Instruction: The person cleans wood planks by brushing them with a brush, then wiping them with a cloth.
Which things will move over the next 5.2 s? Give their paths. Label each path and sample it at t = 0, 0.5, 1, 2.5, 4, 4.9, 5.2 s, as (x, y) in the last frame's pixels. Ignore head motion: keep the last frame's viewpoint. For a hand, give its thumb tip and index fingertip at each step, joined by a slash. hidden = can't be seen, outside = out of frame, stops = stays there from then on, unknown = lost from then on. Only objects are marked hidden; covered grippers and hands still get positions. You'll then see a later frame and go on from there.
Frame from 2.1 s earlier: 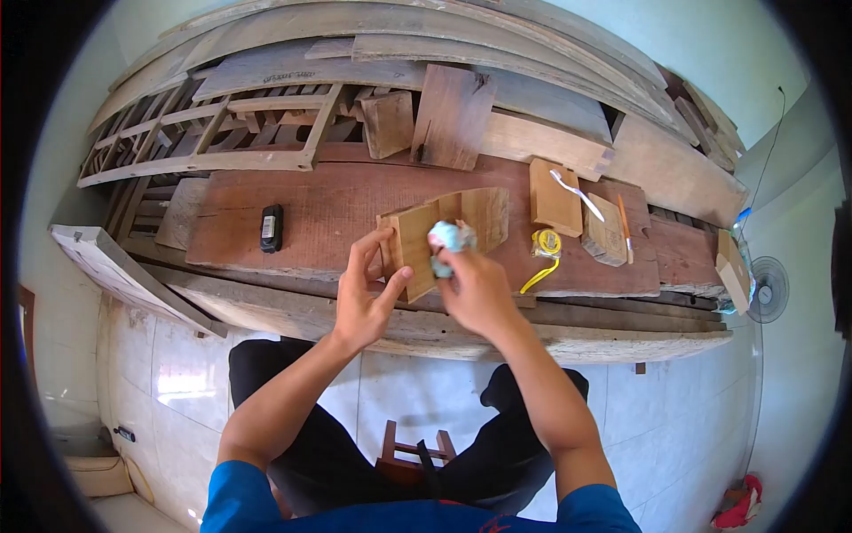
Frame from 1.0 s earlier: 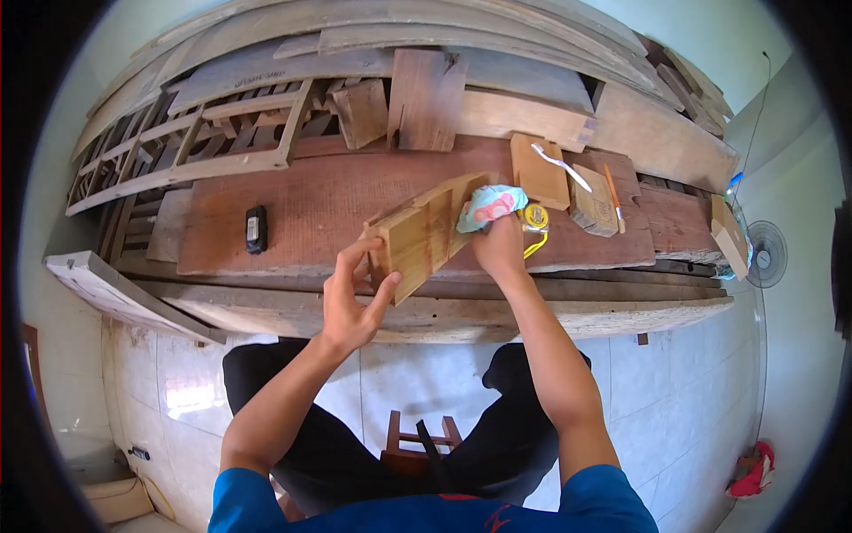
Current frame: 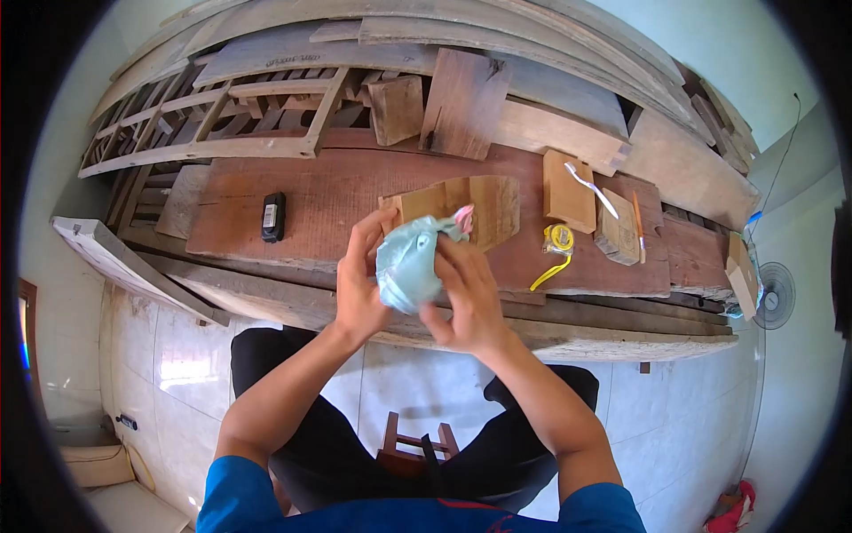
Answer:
thick golden-brown wood plank: (450, 216) (443, 222) (442, 232) (444, 233) (445, 241) (436, 243) (446, 236)
light blue and pink cloth: (415, 261) (488, 208) (503, 208) (438, 213) (417, 224) (488, 210) (414, 211)
left hand: (416, 257)/(392, 210) (404, 244)/(384, 204) (415, 257)/(392, 216) (400, 256)/(379, 216) (405, 260)/(380, 218) (407, 269)/(380, 233) (397, 261)/(372, 228)
right hand: (422, 294)/(428, 251) (457, 236)/(466, 211) (514, 218)/(510, 216) (432, 278)/(441, 217) (398, 313)/(405, 249) (465, 237)/(480, 203) (411, 291)/(420, 239)

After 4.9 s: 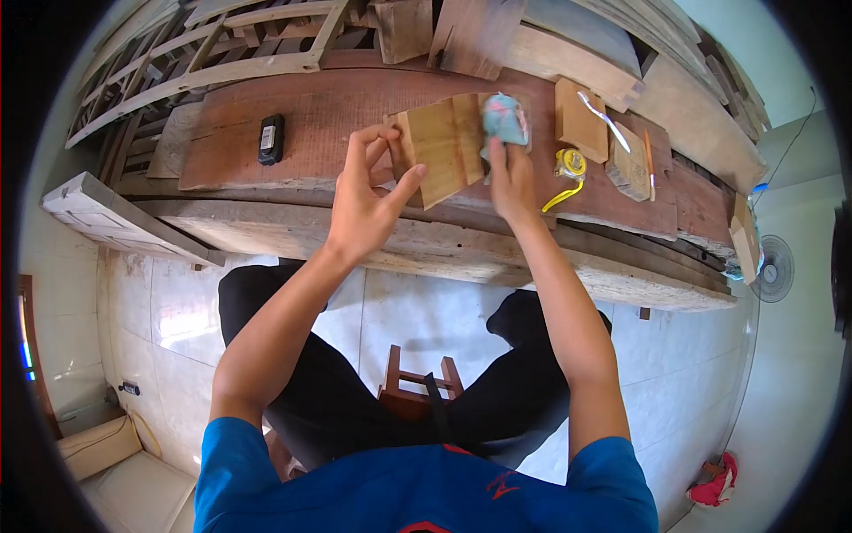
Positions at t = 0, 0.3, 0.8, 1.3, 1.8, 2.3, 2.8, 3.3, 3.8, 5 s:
thick golden-brown wood plank: (454, 144) (464, 137) (460, 135) (454, 120) (457, 120) (480, 144) (495, 151) (505, 157) (506, 158) (488, 151)
light blue and pink cloth: (505, 121) (435, 108) (464, 116) (529, 84) (485, 95) (523, 88) (629, 139) (640, 151) (647, 159) (566, 140)
left hand: (422, 170)/(392, 133) (411, 162)/(383, 129) (405, 152)/(378, 117) (400, 133)/(374, 96) (402, 129)/(375, 91) (422, 181)/(412, 135) (431, 203)/(422, 157) (430, 211)/(424, 164) (430, 211)/(425, 166) (430, 199)/(427, 146)
right hand: (481, 145)/(496, 116) (426, 193)/(436, 142) (460, 168)/(471, 141) (453, 149)/(464, 112) (443, 161)/(448, 120) (534, 113)/(543, 103) (661, 146)/(647, 112) (681, 159)/(648, 116) (687, 175)/(653, 126) (565, 155)/(554, 115)

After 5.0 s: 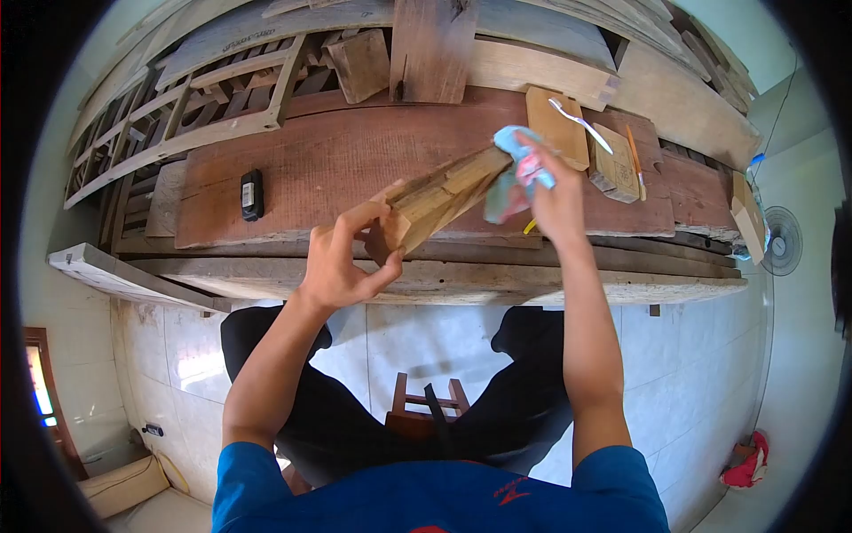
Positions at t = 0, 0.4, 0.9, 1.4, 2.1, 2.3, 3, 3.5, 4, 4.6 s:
thick golden-brown wood plank: (442, 195) (416, 160) (406, 158) (421, 164) (436, 160) (427, 174) (396, 167) (389, 159) (385, 150) (386, 146)
light blue and pink cloth: (519, 171) (440, 172) (441, 181) (460, 175) (437, 178) (446, 158) (494, 158) (511, 172) stops
left hand: (393, 250)/(377, 202) (367, 178)/(332, 139) (353, 176)/(323, 151) (373, 226)/(366, 154) (401, 224)/(373, 186) (386, 228)/(367, 198) (336, 201)/(306, 181) (328, 197)/(297, 175) (328, 186)/(294, 164) (332, 181)/(297, 157)
right hand: (532, 177)/(515, 137) (431, 197)/(426, 156) (433, 194)/(421, 165) (457, 190)/(442, 157) (415, 231)/(395, 176) (471, 169)/(456, 137) (519, 154)/(508, 135) (546, 70)/(552, 48) (526, 66)/(528, 42) (532, 71)/(530, 40)

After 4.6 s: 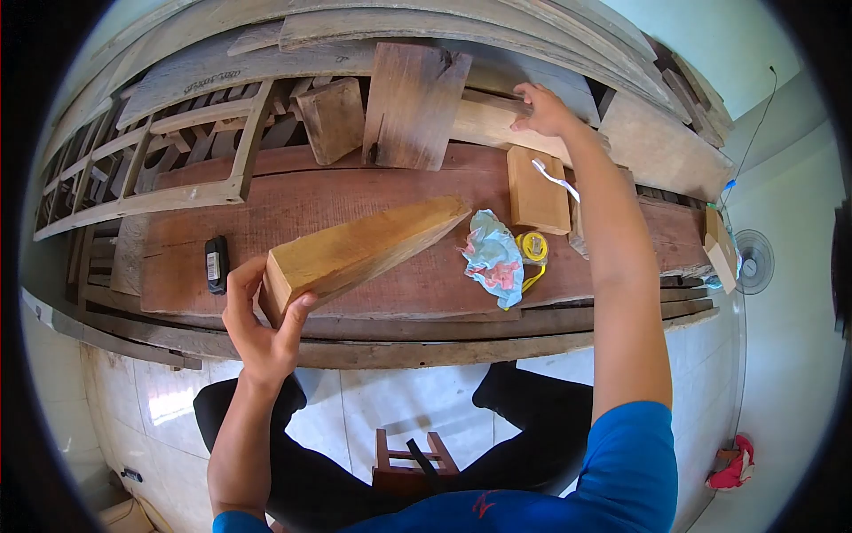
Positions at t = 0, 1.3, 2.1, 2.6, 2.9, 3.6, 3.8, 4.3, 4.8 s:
thick golden-brown wood plank: (366, 248) (358, 254) (261, 264) (359, 241) (423, 253) (534, 110) (523, 124) (516, 125) (516, 125)
long pale plank with notched end: (523, 127) (605, 188) (466, 278) (468, 294) stops
left hand: (309, 291)/(267, 259) (290, 274)/(263, 254) (183, 293)/(173, 275) (244, 258)/(240, 236) (303, 257)/(292, 231) (340, 257)/(312, 209) (333, 255)/(312, 215) (325, 251)/(309, 218) (333, 255)/(319, 225)
right hand: (515, 128)/(516, 92) (647, 208)/(638, 160) (475, 268)/(459, 232) (517, 200)/(508, 143) (464, 255)/(445, 195) (553, 120)/(555, 95) (535, 130)/(536, 103) (528, 123)/(532, 101) (526, 123)/(537, 103)

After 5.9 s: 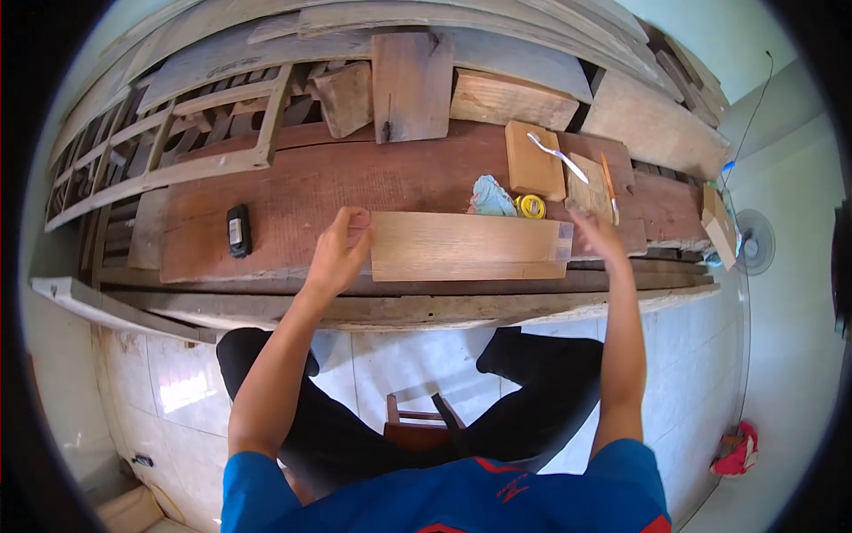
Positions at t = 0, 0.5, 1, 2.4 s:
light blue and pink cloth: (491, 199) (491, 199) (491, 199) (538, 224)
long pale plank with notched end: (471, 247) (451, 231) (382, 222) (381, 225)
left hand: (374, 231)/(361, 216) (342, 219)/(329, 211) (233, 228)/(241, 235) (301, 234)/(267, 215)
right hand: (571, 211)/(579, 217) (548, 234)/(554, 237) (471, 239)/(488, 204) (560, 217)/(553, 199)

